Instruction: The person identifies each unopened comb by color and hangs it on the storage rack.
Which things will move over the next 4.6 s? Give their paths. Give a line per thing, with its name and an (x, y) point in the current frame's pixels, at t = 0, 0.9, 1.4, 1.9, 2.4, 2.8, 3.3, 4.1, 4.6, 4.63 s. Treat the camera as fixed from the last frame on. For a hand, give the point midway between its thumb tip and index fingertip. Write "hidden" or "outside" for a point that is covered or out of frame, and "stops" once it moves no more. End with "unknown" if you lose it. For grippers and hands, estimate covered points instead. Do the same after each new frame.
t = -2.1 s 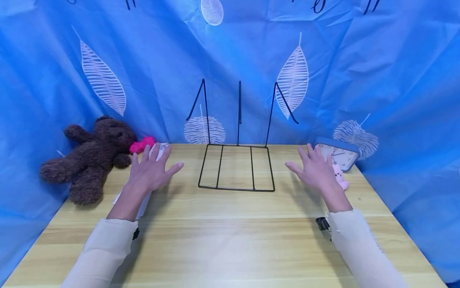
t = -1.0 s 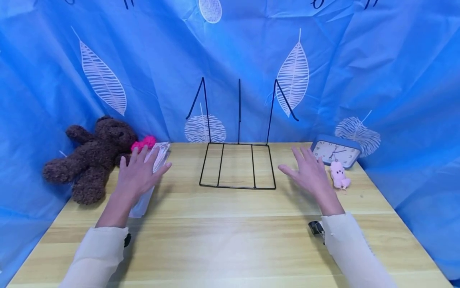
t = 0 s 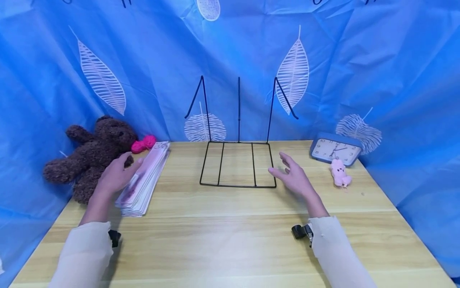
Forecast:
packaged pink comb: (143, 174) (144, 172) (144, 172) (143, 168) (158, 157) (168, 153) (180, 153) (200, 148) (206, 145) (206, 145)
left hand: (131, 156) (134, 167) (134, 171) (131, 166) (145, 158) (153, 156) (164, 155) (177, 152) (182, 150) (182, 150)
right hand: (276, 160) (273, 174) (275, 178) stops

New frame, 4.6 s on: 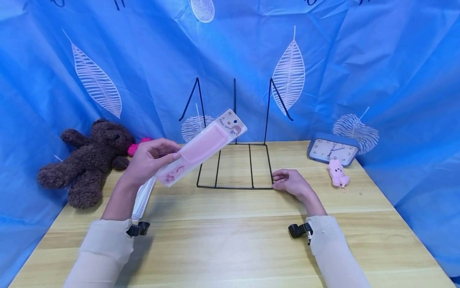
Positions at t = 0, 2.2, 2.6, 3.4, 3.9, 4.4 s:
packaged pink comb: (202, 147) (229, 125) (230, 120) (232, 114) stops
left hand: (177, 152) (217, 137) (220, 131) (215, 131) (195, 139) (170, 149)

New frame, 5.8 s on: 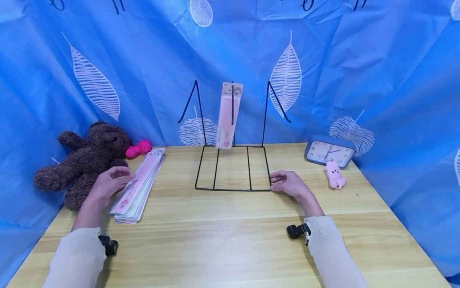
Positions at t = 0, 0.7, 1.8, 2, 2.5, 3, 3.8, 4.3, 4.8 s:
packaged pink comb: (139, 180) (136, 179) (155, 164) (160, 163) (173, 155) (182, 152) (191, 151) (192, 150) (198, 149)
left hand: (130, 172) (127, 173) (145, 159) (149, 158) (161, 152) (169, 151) (173, 150) (174, 149) (179, 148)

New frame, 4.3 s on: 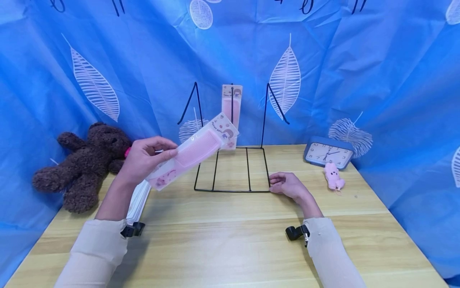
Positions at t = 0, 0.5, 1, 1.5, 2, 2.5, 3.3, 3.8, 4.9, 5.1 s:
packaged pink comb: (193, 151) (198, 151) (205, 149) (218, 144) (224, 136) (228, 131) (229, 124) (230, 117) stops
left hand: (174, 150) (178, 149) (188, 151) (204, 148) (212, 140) (217, 134) (219, 130) (204, 135) (139, 156) (134, 161)

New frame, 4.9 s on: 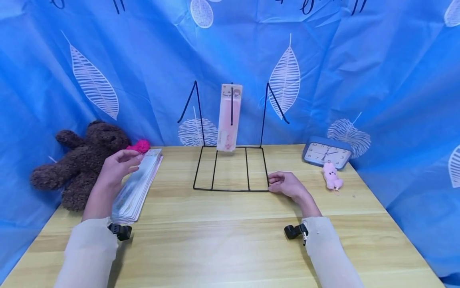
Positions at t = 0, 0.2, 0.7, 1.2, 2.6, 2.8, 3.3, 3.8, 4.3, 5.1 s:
packaged pale green comb: (137, 182) (137, 182) (137, 182) (137, 182) (139, 166) (141, 161) (145, 153) (146, 151) (155, 152) (161, 150)
left hand: (139, 154) (133, 160) (131, 171) (130, 176) (127, 161) (128, 159) (126, 156) (126, 157) (134, 157) (143, 156)

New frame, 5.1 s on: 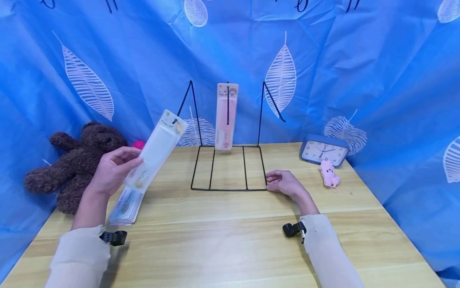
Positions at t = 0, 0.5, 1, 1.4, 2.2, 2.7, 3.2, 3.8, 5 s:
packaged pale green comb: (157, 150) (172, 143) (184, 132) (188, 127) (190, 118) (193, 114) stops
packaged pale green comb: (129, 198) (129, 198) (129, 198) (129, 198) (129, 198) (129, 198) (129, 198) (129, 198) (122, 176)
left hand: (139, 157) (158, 150) (174, 140) (177, 134) (181, 128) (163, 137) (138, 159) (131, 177) (119, 165)

